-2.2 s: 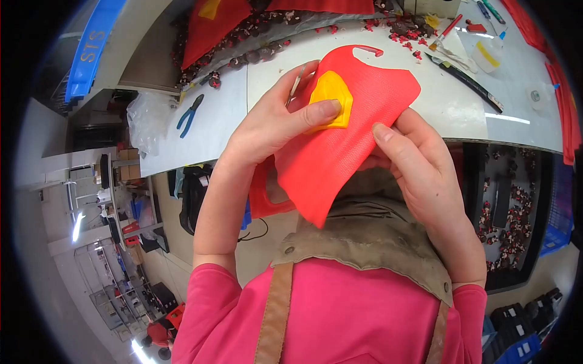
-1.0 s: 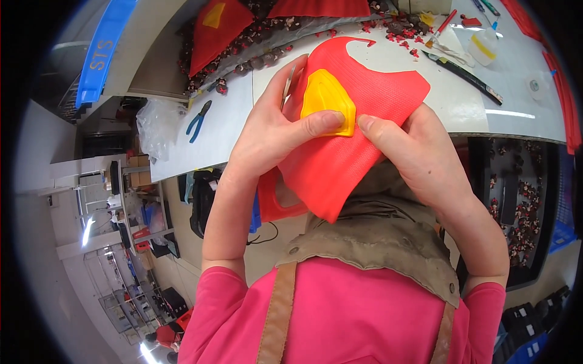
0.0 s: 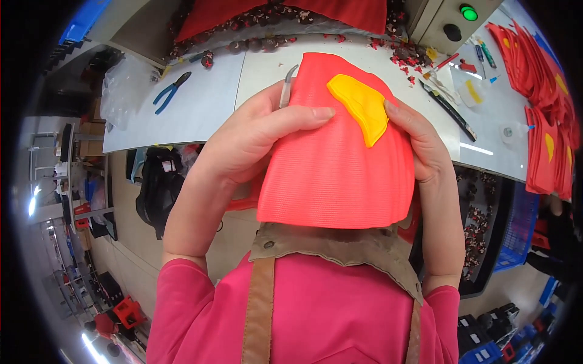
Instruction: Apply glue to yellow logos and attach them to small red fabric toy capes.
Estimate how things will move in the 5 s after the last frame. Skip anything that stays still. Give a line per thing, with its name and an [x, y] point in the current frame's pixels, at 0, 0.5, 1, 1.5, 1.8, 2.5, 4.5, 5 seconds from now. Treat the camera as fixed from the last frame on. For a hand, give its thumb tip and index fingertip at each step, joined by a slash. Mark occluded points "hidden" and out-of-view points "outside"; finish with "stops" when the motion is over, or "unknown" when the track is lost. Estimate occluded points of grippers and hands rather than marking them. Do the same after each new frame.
red toy cape with yellow logo: [342, 146] [344, 138] [361, 139] [368, 132] [403, 128] [391, 150] [368, 150] [359, 151]
metal tweezers: [286, 91] [295, 84] [318, 67] [332, 74] [345, 101] [333, 120] [289, 105] [294, 103]
left hand: [330, 109]/[328, 93] [334, 98]/[339, 96] [360, 94]/[364, 87] [372, 104]/[373, 97] [380, 123]/[379, 126] [368, 139]/[377, 133] [313, 103]/[323, 95] [317, 99]/[324, 85]
right hand: [388, 101]/[365, 97] [387, 103]/[367, 90] [393, 105]/[368, 92] [413, 101]/[398, 79] [441, 138]/[444, 96] [425, 164]/[433, 118] [390, 153]/[379, 141] [372, 162]/[364, 147]

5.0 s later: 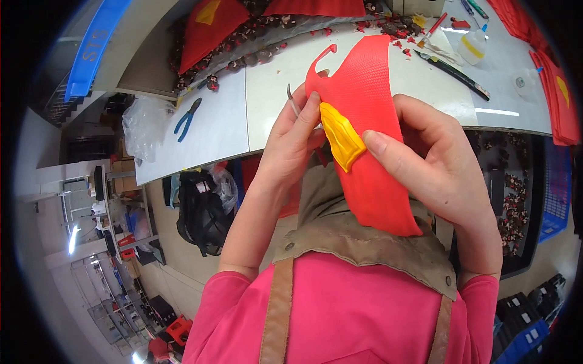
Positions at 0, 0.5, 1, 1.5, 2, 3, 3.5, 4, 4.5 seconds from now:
red toy cape with yellow logo: [364, 135] [375, 134] [369, 181] [369, 171] [389, 180] [378, 172] [388, 168] [386, 167] [373, 166]
metal tweezers: [294, 104] [312, 134] [334, 173] [332, 147] [334, 155] [319, 147] [332, 146] [343, 140] [336, 145]
clear glue bottle with blue nozzle: [524, 82] [524, 82] [524, 82] [524, 82] [524, 82] [524, 82] [524, 82] [533, 99] [467, 158]
left hand: [312, 94]/[320, 79] [321, 102]/[299, 71] [361, 193]/[364, 122] [363, 175]/[364, 122] [356, 165]/[361, 121] [343, 160]/[347, 117] [352, 159]/[357, 117] [366, 163]/[372, 122] [358, 167]/[364, 129]
right hand: [371, 141]/[364, 129] [384, 142]/[382, 129] [386, 191]/[387, 182] [382, 180]/[384, 170] [501, 152]/[497, 151] [554, 141]/[557, 136] [545, 126]/[556, 122] [530, 81]/[534, 87] [468, 186]/[482, 145]

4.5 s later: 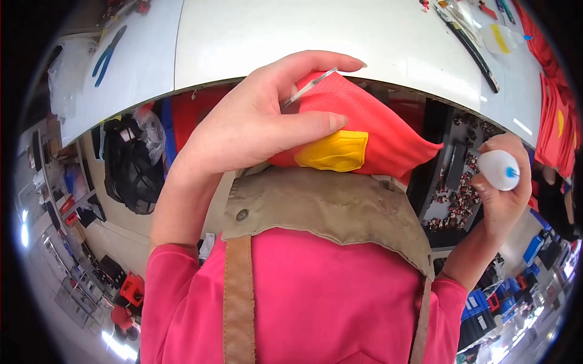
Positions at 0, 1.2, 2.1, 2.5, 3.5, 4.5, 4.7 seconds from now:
red toy cape with yellow logo: [360, 127] [364, 124] [362, 125] [359, 122] [359, 119] [372, 112] [363, 106]
metal tweezers: [308, 87] [322, 88] [322, 87] [318, 81] [318, 77] [312, 70] [285, 67]
clear glue bottle with blue nozzle: [498, 169] [441, 154] [442, 155] [442, 150] [444, 146] [500, 124] [526, 118]
left hand: [340, 125]/[352, 72] [349, 124]/[364, 72] [352, 123]/[364, 72] [360, 119]/[363, 68] [359, 113]/[363, 61] [339, 97]/[348, 48] [323, 85]/[328, 37]
right hand: [466, 181]/[492, 143] [424, 182]/[443, 144] [425, 179]/[445, 143] [426, 173]/[446, 138] [429, 169]/[451, 133] [472, 148]/[487, 116] [503, 123]/[510, 103]

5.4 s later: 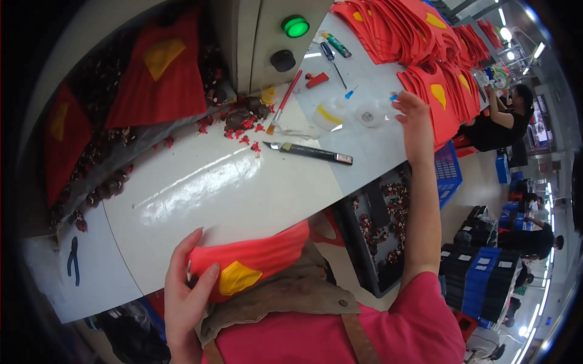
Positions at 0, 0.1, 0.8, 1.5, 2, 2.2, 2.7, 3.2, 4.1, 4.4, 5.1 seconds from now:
green lighter: [338, 45] [338, 45] [414, 71] [414, 94] [411, 93] [411, 94] [412, 93] [398, 116] stops
left hand: [213, 269]/[198, 234] [215, 268]/[199, 235] [216, 268]/[200, 236] [215, 264]/[197, 233] [216, 263]/[198, 231] [215, 264]/[197, 233] [215, 263]/[196, 232] [217, 264]/[197, 233] [225, 266]/[208, 229] [223, 266]/[208, 228] [225, 270]/[211, 232]
right hand: [419, 101]/[398, 92] [409, 78]/[398, 71] [402, 78]/[397, 73] [415, 82]/[418, 100] [414, 83]/[418, 99] [415, 83]/[419, 99] [414, 83]/[413, 95] [408, 106]/[404, 100] unknown

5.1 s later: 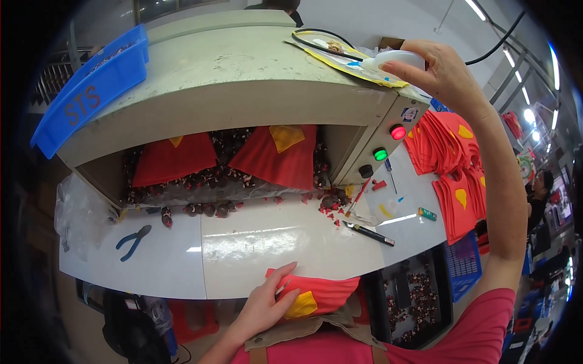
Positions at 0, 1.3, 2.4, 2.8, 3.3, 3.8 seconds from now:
red toy cape with yellow logo: [314, 294] [321, 302] [317, 309] [317, 309] [318, 308] hidden
clear glue bottle with blue nozzle: [397, 64] [414, 284] [358, 307] [359, 306] stops
left hand: [297, 295]/[292, 269] [310, 297]/[305, 273] [309, 307]/[309, 282] stops
right hand: [387, 69]/[401, 62] [423, 283]/[413, 274] [360, 314]/[363, 297] [359, 313]/[362, 297] stops

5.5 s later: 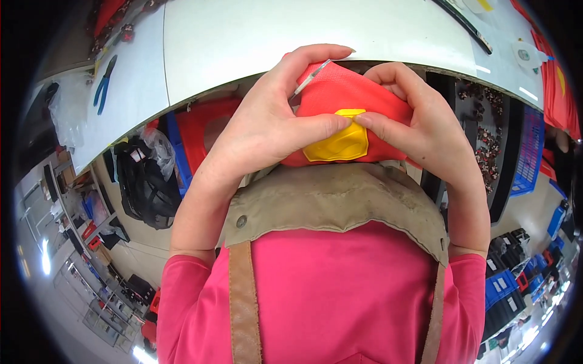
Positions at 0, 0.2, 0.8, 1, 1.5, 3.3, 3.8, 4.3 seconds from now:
red toy cape with yellow logo: [348, 111] [354, 108] [358, 120] [364, 114] [350, 112] [348, 97] [363, 113] [366, 108]
metal tweezers: [312, 77] [317, 73] [304, 88] [307, 80] [307, 81] [301, 67] [305, 63] [309, 58]
glue bottle with yellow band: [481, 5] [481, 5] [481, 5] [481, 5] [479, 98] [519, 67] [504, 16] [494, 8]
left hand: [349, 123]/[343, 54] [354, 118]/[348, 52] [334, 125]/[337, 63] [338, 118]/[338, 56] [334, 120]/[340, 57] [335, 106]/[336, 37] [324, 111]/[324, 38] [351, 106]/[353, 39]
right hand: [365, 118]/[370, 83] [370, 116]/[372, 80] [517, 60]/[530, 52] unknown

